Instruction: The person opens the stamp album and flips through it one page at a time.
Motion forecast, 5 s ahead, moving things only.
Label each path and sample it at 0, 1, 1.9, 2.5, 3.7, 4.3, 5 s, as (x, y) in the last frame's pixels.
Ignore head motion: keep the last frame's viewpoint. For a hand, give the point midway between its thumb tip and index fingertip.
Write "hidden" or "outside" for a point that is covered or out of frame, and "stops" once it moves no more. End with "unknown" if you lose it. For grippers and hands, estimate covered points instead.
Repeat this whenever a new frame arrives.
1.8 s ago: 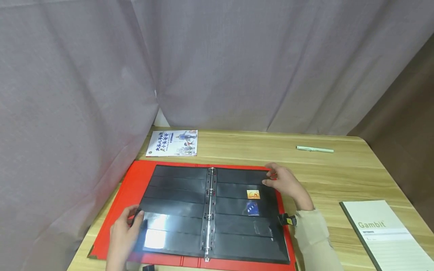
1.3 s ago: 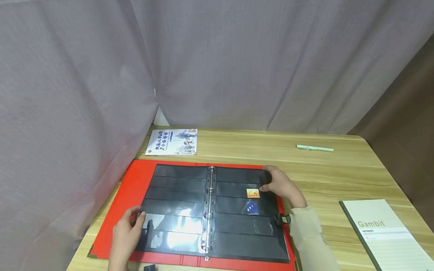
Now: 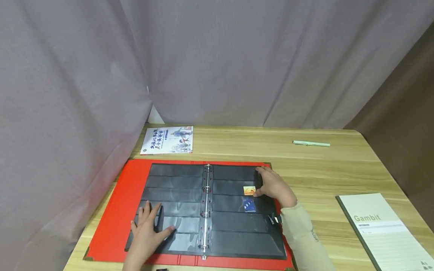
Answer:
right hand: (262, 181) (263, 181) (264, 180) (262, 177) (271, 173) (274, 181) (279, 193)

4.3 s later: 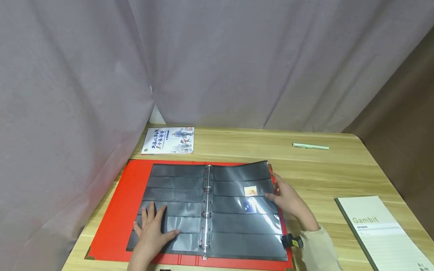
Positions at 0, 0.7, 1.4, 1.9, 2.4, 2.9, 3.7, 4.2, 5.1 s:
album page with orange and navy stamps: (246, 208) (246, 207) (246, 205) (246, 204) (246, 202) (243, 200) (237, 196) (231, 193) (217, 192)
right hand: (275, 182) (279, 194) (280, 191) (281, 187) (280, 182) (276, 177) (262, 167) (251, 161) (226, 159)

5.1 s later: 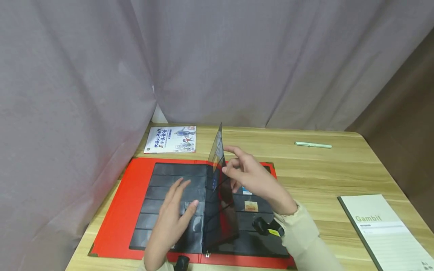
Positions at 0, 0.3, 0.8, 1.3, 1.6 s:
album page with orange and navy stamps: (219, 190) (215, 189) (208, 189) (196, 193) (191, 195)
left hand: (203, 189) (213, 189) (212, 196) (191, 197) (180, 197)
right hand: (229, 157) (222, 156) (216, 158) (233, 166) (241, 167)

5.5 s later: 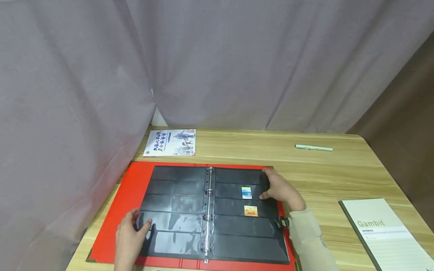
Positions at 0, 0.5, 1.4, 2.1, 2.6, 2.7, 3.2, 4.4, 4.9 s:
left hand: (152, 214) (158, 213) (179, 222) stops
right hand: (269, 182) (268, 183) (269, 183) (269, 184) (269, 184) (269, 184) (269, 183) (276, 179) (279, 190)

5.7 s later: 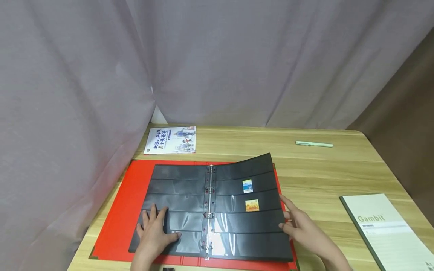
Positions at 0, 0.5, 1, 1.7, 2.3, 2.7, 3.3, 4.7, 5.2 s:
album page with light blue and orange stamps: (250, 205) (248, 202) (244, 199) (237, 197) (229, 193) (224, 192) (219, 195) (193, 196) (184, 199)
left hand: (180, 220) (180, 220) (180, 221) (180, 220) (183, 209) (198, 199) (221, 210) (199, 213) (181, 209)
right hand: (285, 208) (285, 203) (279, 199) (266, 190) (250, 186) (240, 184) (229, 183) (228, 190) (253, 178)

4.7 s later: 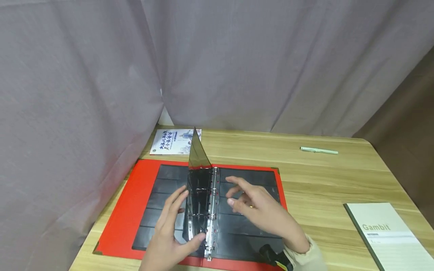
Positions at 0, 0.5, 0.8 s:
album page with light blue and orange stamps: (197, 195) (189, 197) (184, 198)
left hand: (204, 212) (186, 206) (176, 206)
right hand: (233, 190) (257, 180) (263, 176)

